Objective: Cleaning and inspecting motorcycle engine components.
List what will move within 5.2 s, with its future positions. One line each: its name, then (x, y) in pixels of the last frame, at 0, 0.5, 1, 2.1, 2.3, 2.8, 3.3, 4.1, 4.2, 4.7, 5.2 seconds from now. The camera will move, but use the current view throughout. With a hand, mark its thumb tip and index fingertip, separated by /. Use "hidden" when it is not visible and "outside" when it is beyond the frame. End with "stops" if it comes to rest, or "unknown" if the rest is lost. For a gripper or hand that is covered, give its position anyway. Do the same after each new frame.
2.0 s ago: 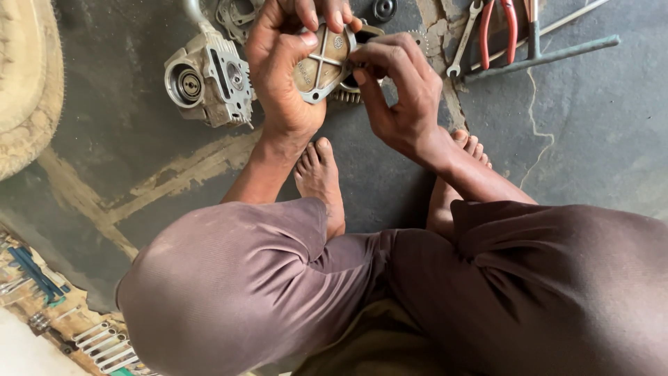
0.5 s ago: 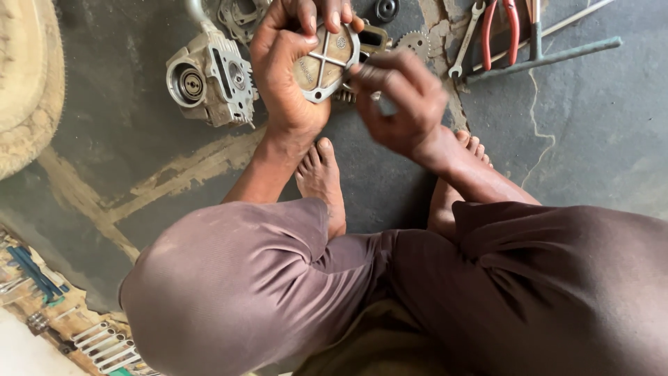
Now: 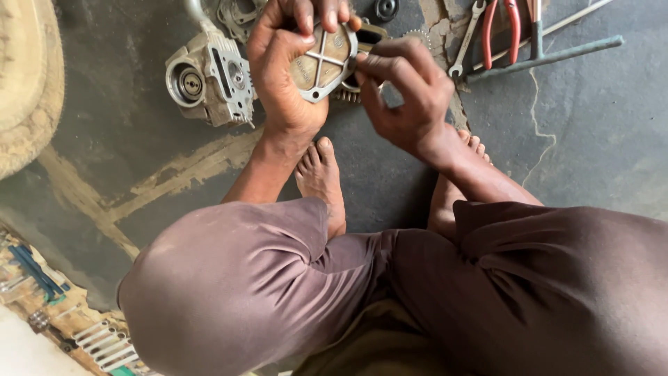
small dark piece of sandpaper: (353, 64) (351, 66) (351, 65) (359, 82) (361, 81) (365, 77) (369, 74) (358, 74) (351, 88) (340, 87) (363, 69)
left hand: (305, 41)/(311, 34) (302, 44)/(306, 35) (301, 39)/(305, 30) (309, 28)/(328, 20) (310, 30)/(329, 21) (311, 30)/(329, 23) (312, 29)/(329, 24) (311, 30)/(328, 25) (310, 28)/(326, 23) (304, 20)/(315, 14) (302, 21)/(316, 15)
right hand: (362, 66)/(361, 57) (362, 73)/(362, 62) (360, 69)/(363, 64) (370, 81)/(366, 76) (370, 80)/(368, 74) (372, 76)/(369, 72) (375, 73)/(376, 66) (364, 79)/(370, 74) (357, 91)/(359, 86) (344, 89)/(351, 88) (367, 74)/(372, 65)

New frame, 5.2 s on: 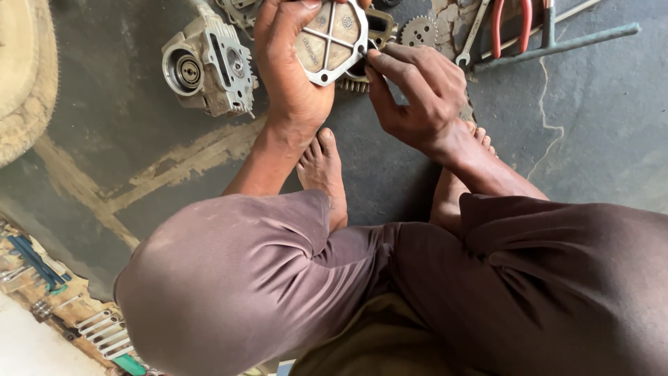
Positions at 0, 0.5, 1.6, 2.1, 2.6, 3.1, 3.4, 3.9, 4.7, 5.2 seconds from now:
cross-ribbed metal cylinder head cover: (329, 39) (333, 45) (324, 38) (325, 40) (344, 26) (333, 35) stops
small dark piece of sandpaper: (366, 60) (355, 66) (329, 85) (351, 61) (367, 43) (346, 83) (359, 77) (345, 81) (339, 82) (343, 76)
left hand: (303, 9)/(318, 2) (315, 11)/(331, 16) (301, 8)/(311, 3) (308, 16)/(315, 16) (305, 1)/outside outside outside outside outside outside/(320, 0)
right hand: (370, 65)/(375, 55) (358, 70)/(363, 62) (337, 95)/(341, 83) (356, 65)/(360, 52) (369, 48)/(373, 39) (351, 89)/(354, 84) (365, 81)/(370, 74) (346, 85)/(358, 85) (342, 87)/(353, 86) (348, 84)/(351, 73)

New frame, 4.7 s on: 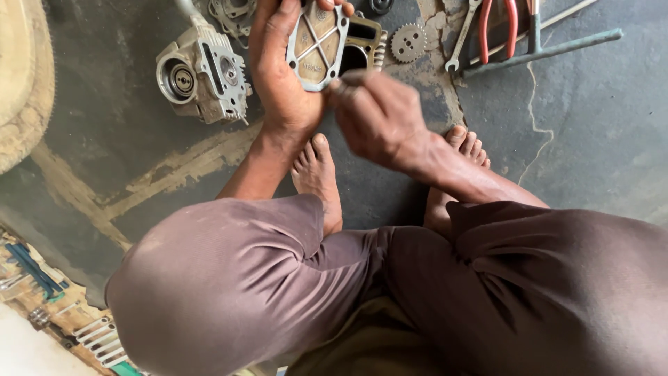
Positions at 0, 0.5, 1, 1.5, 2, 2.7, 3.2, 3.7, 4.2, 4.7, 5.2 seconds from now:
left hand: (282, 3)/(306, 3) (282, 3)/(307, 11) (282, 7)/(305, 7) (292, 13)/(315, 23) (291, 14)/(312, 22) (288, 11)/(312, 22) (286, 12)/(308, 24) (288, 13)/(309, 17) (283, 7)/(306, 18) (279, 6)/(304, 12) (300, 23)/(304, 6)
right hand: (332, 94)/(343, 92) (338, 91)/(340, 80) (350, 83)/(352, 70) (336, 91)/(337, 74) (342, 90)/(342, 75) (344, 87)/(346, 76) (345, 80)/(346, 70) (348, 82)/(349, 72) (336, 102)/(340, 96) (333, 105)/(341, 104) (340, 93)/(350, 89)

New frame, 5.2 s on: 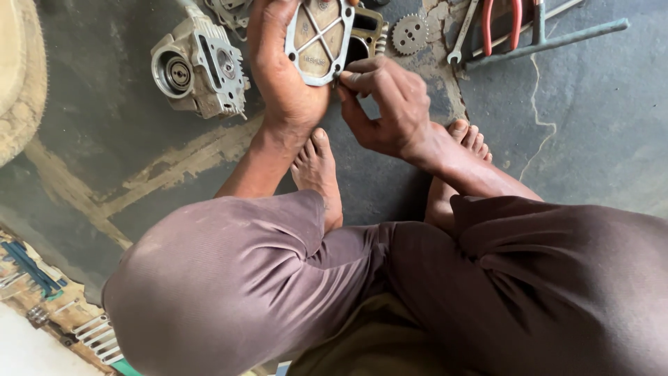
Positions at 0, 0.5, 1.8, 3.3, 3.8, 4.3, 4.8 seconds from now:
cross-ribbed metal cylinder head cover: (319, 37) (315, 34) (318, 39) (317, 48) (323, 52) (322, 51) (319, 48)
small dark piece of sandpaper: (337, 82) (325, 89) (335, 80) (332, 89) (338, 86) (349, 68) (340, 87)
left hand: (299, 11)/outside outside (287, 4)/(310, 4) outside (296, 3)/outside (296, 6)/(325, 2) (286, 5)/(314, 1)
right hand: (340, 85)/(350, 81) (332, 97)/(337, 88) (340, 85)/(347, 79) (342, 95)/(347, 93) (341, 87)/(354, 92) (353, 71)/(362, 73) (344, 93)/(355, 95)

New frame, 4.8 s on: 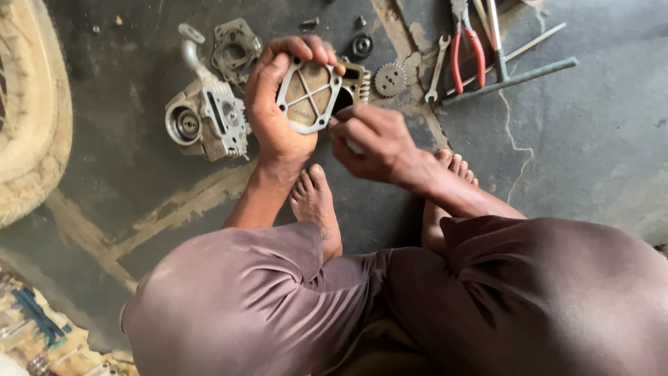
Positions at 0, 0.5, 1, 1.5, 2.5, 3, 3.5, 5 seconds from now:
cross-ribbed metal cylinder head cover: (309, 95) (317, 77) (309, 95) stops
small dark piece of sandpaper: (330, 125) (348, 104) (332, 123) (334, 124) (347, 122) (344, 108) (333, 121) (340, 110)
left hand: (280, 64)/(302, 60) (281, 61)/(312, 34) (273, 51)/(296, 49) (275, 50)/(297, 50) (270, 48)/(302, 44) (280, 55)/(315, 63) (279, 60)/(305, 64) (282, 59)/(307, 72)
right hand: (334, 130)/(343, 132) (355, 107)/(358, 97) (339, 129)/(338, 121) (337, 125)/(345, 128) (352, 122)/(353, 112) (348, 112)/(350, 102) (337, 125)/(340, 120) (345, 112)/(349, 108)

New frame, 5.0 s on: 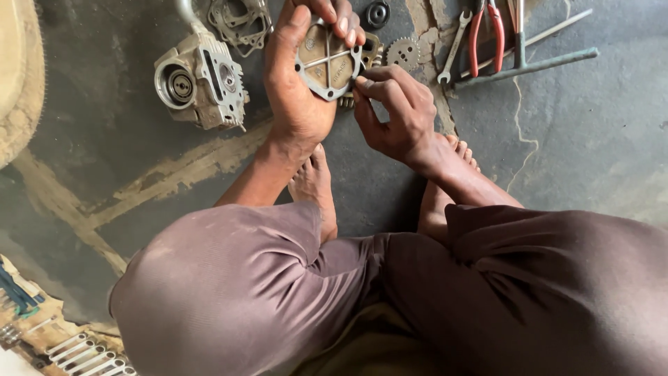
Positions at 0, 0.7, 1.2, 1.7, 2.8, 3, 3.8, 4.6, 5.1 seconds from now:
small dark piece of sandpaper: (354, 85) (364, 79) (359, 75) (358, 78) (328, 103) (336, 98) (335, 100) (340, 98) (343, 94)
left hand: (300, 19)/(326, 37) (305, 34)/outside (302, 26)/(332, 41) (309, 47)/(330, 43) (302, 55)/(308, 52) (298, 55)/(306, 54) (305, 56)/(308, 62) (302, 51)/(307, 62) (301, 50)/(310, 59)
right hand: (358, 87)/(364, 84) (365, 81)/(373, 79) (367, 82)/(373, 81) (365, 86)/(375, 86) (334, 111)/(343, 108) (340, 98)/(352, 100) (333, 101)/(347, 107) (344, 102)/(352, 103) (346, 98)/(355, 104)

